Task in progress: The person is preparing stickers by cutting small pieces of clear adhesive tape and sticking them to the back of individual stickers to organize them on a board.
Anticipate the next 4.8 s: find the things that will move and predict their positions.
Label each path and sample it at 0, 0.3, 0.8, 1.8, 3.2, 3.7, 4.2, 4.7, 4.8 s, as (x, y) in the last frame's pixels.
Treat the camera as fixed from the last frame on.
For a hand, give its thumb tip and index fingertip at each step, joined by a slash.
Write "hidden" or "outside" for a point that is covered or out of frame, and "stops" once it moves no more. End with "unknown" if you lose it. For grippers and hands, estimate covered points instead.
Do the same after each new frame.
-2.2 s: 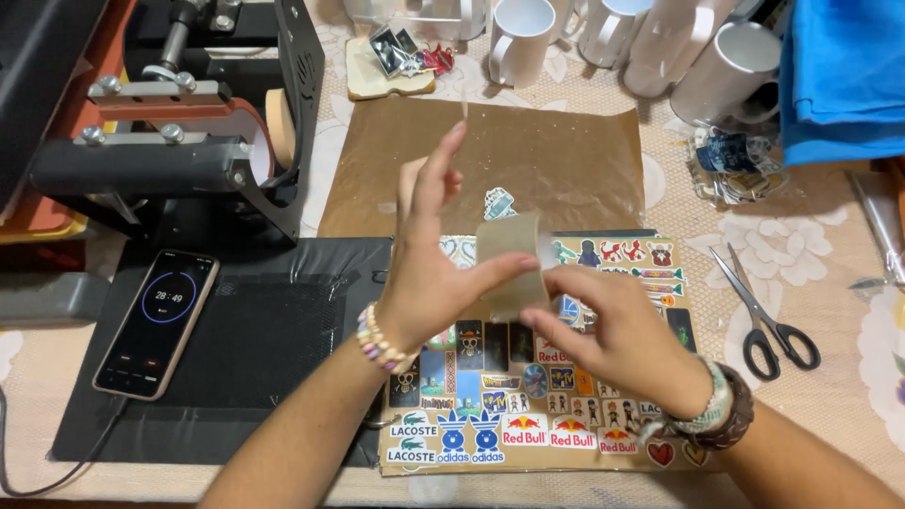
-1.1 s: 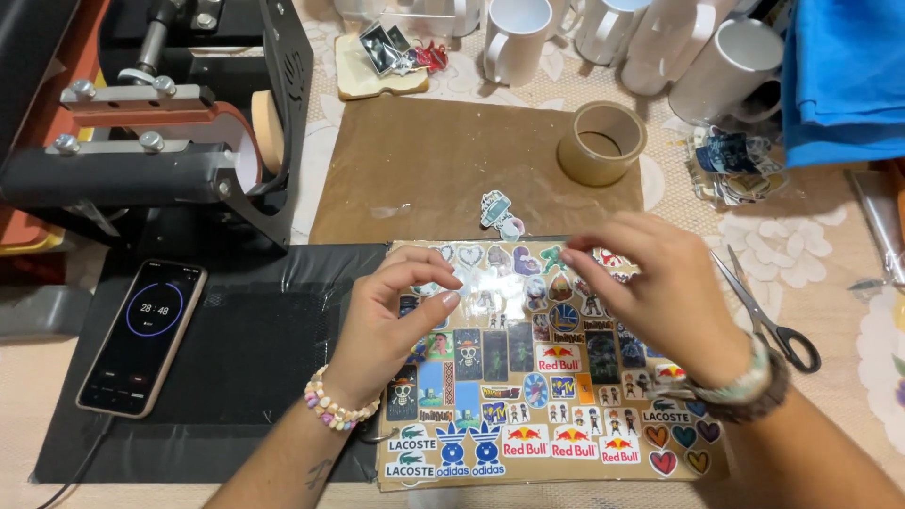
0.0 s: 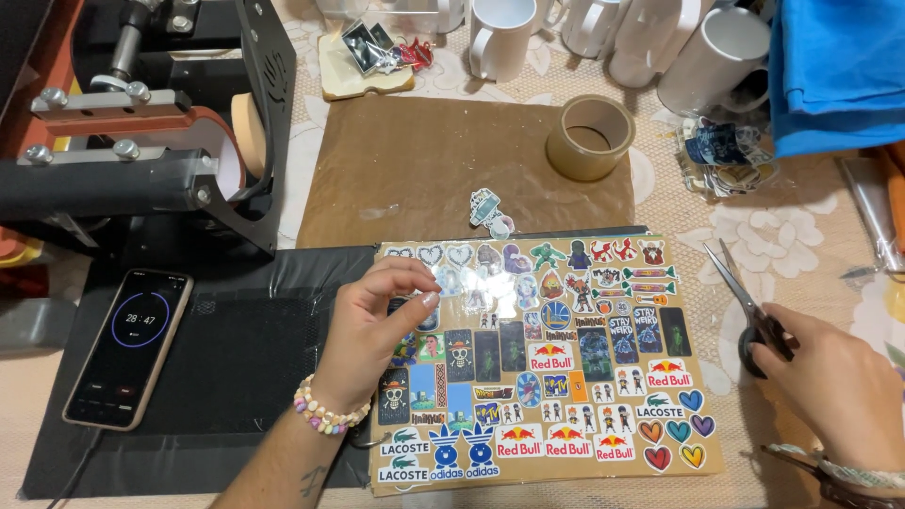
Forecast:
black-handled scissors: (751, 307) (770, 322) (698, 366) (573, 359) (573, 448) (558, 442) (560, 430) (563, 417) (564, 414)
piece of clear tape: (455, 290) (454, 292) (489, 322) (504, 345) (546, 333) stops
left hand: (437, 299)/(437, 296) (439, 300)/(439, 297) (477, 327)/(480, 323) (506, 361)/(487, 281) (528, 340)/(538, 328) stops
right hand: (765, 351)/(763, 320) (763, 356)/(796, 307) (604, 356)/(624, 335) (515, 351)/(559, 354) (526, 472)/(557, 435) (518, 465)/(550, 433) (521, 463)/(549, 428) (522, 456)/(554, 432) (521, 453)/(554, 427)

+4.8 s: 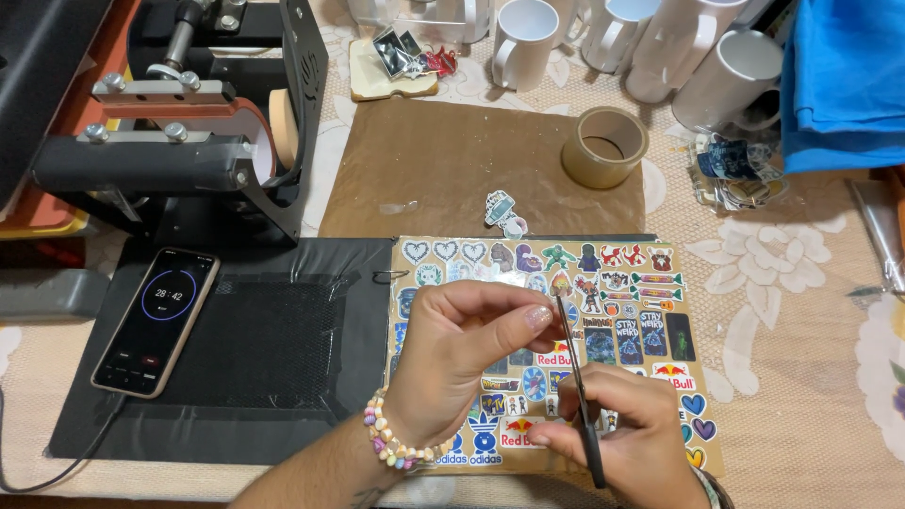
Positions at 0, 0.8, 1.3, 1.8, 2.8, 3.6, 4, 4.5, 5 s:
black-handled scissors: (577, 375) (589, 353) (588, 354) (679, 315) (705, 299) (705, 299) (705, 299) (705, 299) (723, 305)
oblong teal sticker: hidden hidden hidden hidden (478, 197) (477, 261) (496, 270) (523, 189) (539, 183)
piece of clear tape: (557, 314) (508, 304) (506, 306) (501, 287) (461, 264) (487, 287) (496, 287) (501, 291) (490, 297)
left hand: (543, 317)/(549, 306) (504, 314)/(477, 210) (498, 306)/(477, 212) (490, 296)/(447, 210) (453, 269)/(407, 208) (484, 290)/(446, 212) (489, 290)/(452, 214) (488, 298)/(455, 212) (477, 302)/(446, 223)
right hand: (528, 436)/(561, 413) (636, 363)/(621, 344) (632, 359)/(613, 341) (659, 361)/(688, 326) (492, 215)/(503, 215) (527, 260)/(496, 263) (534, 269)/(499, 266) (521, 206)/(534, 192) (734, 348)/(736, 314)

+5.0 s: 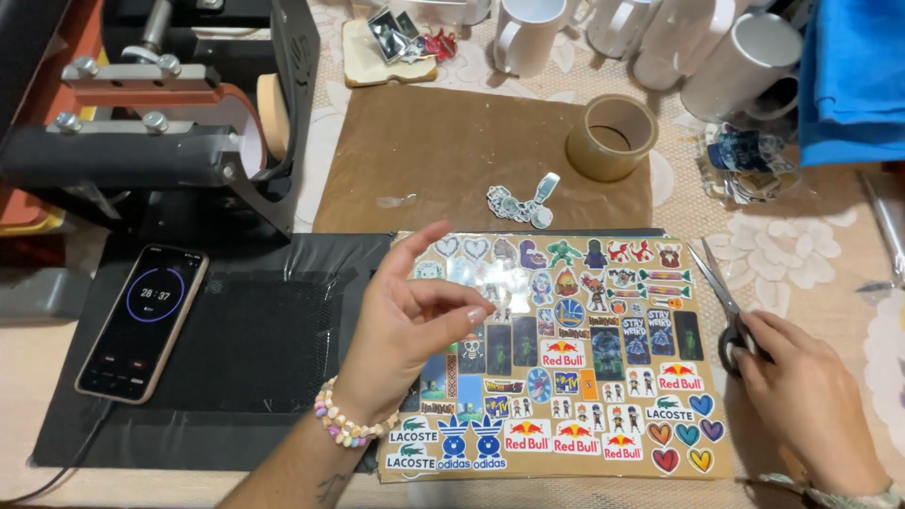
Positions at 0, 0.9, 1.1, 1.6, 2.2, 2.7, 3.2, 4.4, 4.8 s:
black-handled scissors: (733, 310) (581, 397) (570, 393) (567, 395) (567, 398) (566, 394) (600, 374) (755, 303) (738, 287)
piece of clear tape: (496, 310) (559, 327) (553, 329) (550, 329) (546, 330) (547, 331) (504, 261) (429, 203) (426, 213)
left hand: (483, 316)/(448, 229) (541, 336)/(487, 221) (538, 336)/(488, 225) (537, 335)/(487, 228) (532, 333)/(479, 230) (534, 338)/(479, 232) (502, 332)/(420, 201) (457, 272)/(357, 181) (446, 272)/(363, 193)
right hand: (742, 353)/(745, 317) (541, 479)/(555, 413) (525, 459)/(547, 419) (524, 444)/(547, 424) (523, 438)/(543, 422) (525, 427)/(549, 421) (641, 379)/(626, 355) (757, 346)/(762, 306) (569, 231)/(572, 208)

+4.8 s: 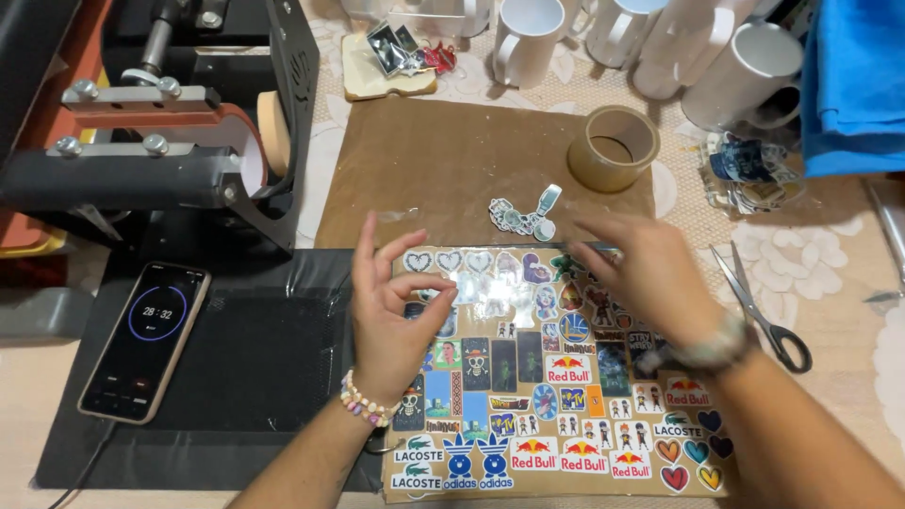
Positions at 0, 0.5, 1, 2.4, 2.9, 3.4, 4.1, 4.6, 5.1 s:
oblong teal sticker: (549, 198) (547, 192) (537, 287) (554, 299) (558, 293) (564, 296) (558, 295) (564, 280) (552, 286)
piece of clear tape: (430, 235) (431, 236) (495, 236) (511, 242) (503, 237) (518, 236) (529, 254) (540, 238) (512, 226)
left hand: (451, 294)/(366, 217) (450, 295)/(371, 220) (514, 308)/(429, 206) (546, 302)/(431, 201) (527, 300)/(423, 202) (545, 295)/(433, 204) (547, 297)/(440, 214) (554, 310)/(468, 224) (544, 303)/(445, 210)
right hand: (574, 248)/(577, 224) (549, 203)/(558, 209) (574, 285)/(539, 284) (570, 320)/(547, 299) (588, 293)/(555, 283) (579, 305)/(553, 285) (549, 311)/(551, 284) (563, 291)/(564, 275) (564, 291)/(551, 275)

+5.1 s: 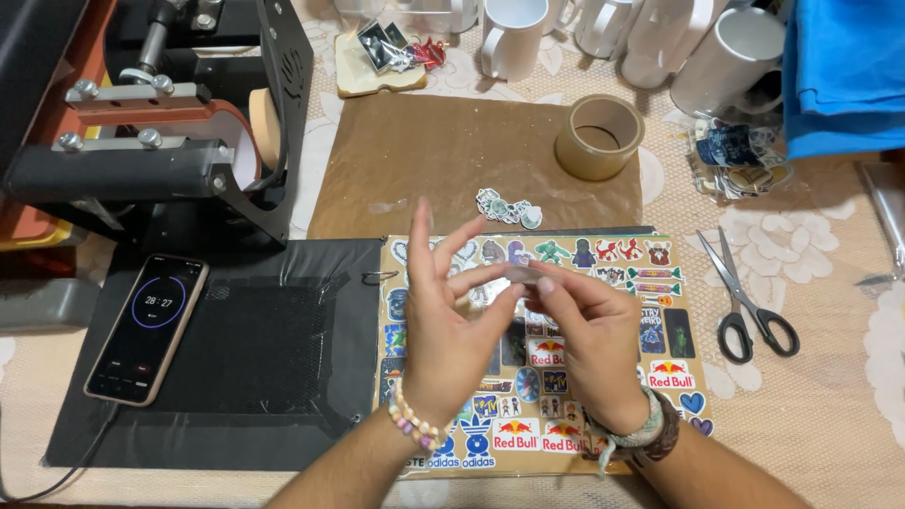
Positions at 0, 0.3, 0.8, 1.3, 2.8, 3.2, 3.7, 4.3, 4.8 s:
oblong teal sticker: (526, 276) (518, 286) (529, 307) (616, 198) stops
piece of clear tape: (488, 218) (480, 214) (496, 229) (496, 263) (512, 246) (539, 256) hidden hidden hidden
left hand: (520, 293)/(422, 203) (524, 290)/(410, 185) (514, 305)/(424, 197) (480, 302)/(437, 212) (496, 282)/(454, 181) (517, 291)/(480, 194) (509, 291)/(464, 191) (500, 226)/(526, 155) (496, 225)/(523, 154)
right hand: (543, 283)/(532, 267) (547, 289)/(519, 281) (544, 313)/(540, 302) (634, 215)/(622, 210) (557, 259)/(558, 266) (547, 285)/(539, 269) (538, 270)/(539, 273) (588, 240)/(585, 242) (570, 250)/(575, 247)

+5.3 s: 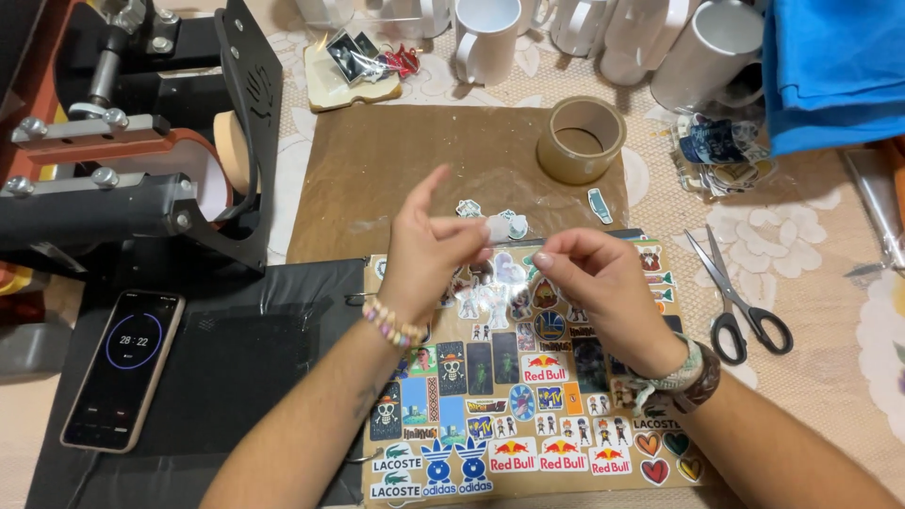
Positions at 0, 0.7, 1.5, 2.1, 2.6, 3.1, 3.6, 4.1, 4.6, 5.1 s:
black-handled scissors: (730, 294) (730, 294) (730, 294) (730, 294) (730, 294) (730, 294) (730, 294) (730, 294) (733, 294) (765, 299)
small round teal sticker: (496, 229) (507, 259) (508, 258) hidden hidden (604, 209) stops
piece of clear tape: hidden hidden hidden hidden (528, 237) (537, 249) (541, 268) (534, 265) (524, 269) (530, 281)
left hand: (484, 232)/(440, 169) (500, 265)/(440, 183) (499, 264)/(438, 183) (505, 277)/(511, 230) (516, 292)/(526, 242) (521, 287)/(471, 187) (523, 285)/(522, 266) (513, 277)/(509, 273) (506, 275)/(501, 268) (515, 286)/(512, 282)
right hand: (531, 256)/(535, 262) (516, 261)/(517, 265) (527, 258)/(524, 256) (620, 205)/(624, 205) (537, 250)/(531, 238) (548, 252)/(552, 257) (593, 307)/(558, 284) (571, 329)/(540, 273) (727, 330)/(743, 296) (762, 345)/(775, 299)

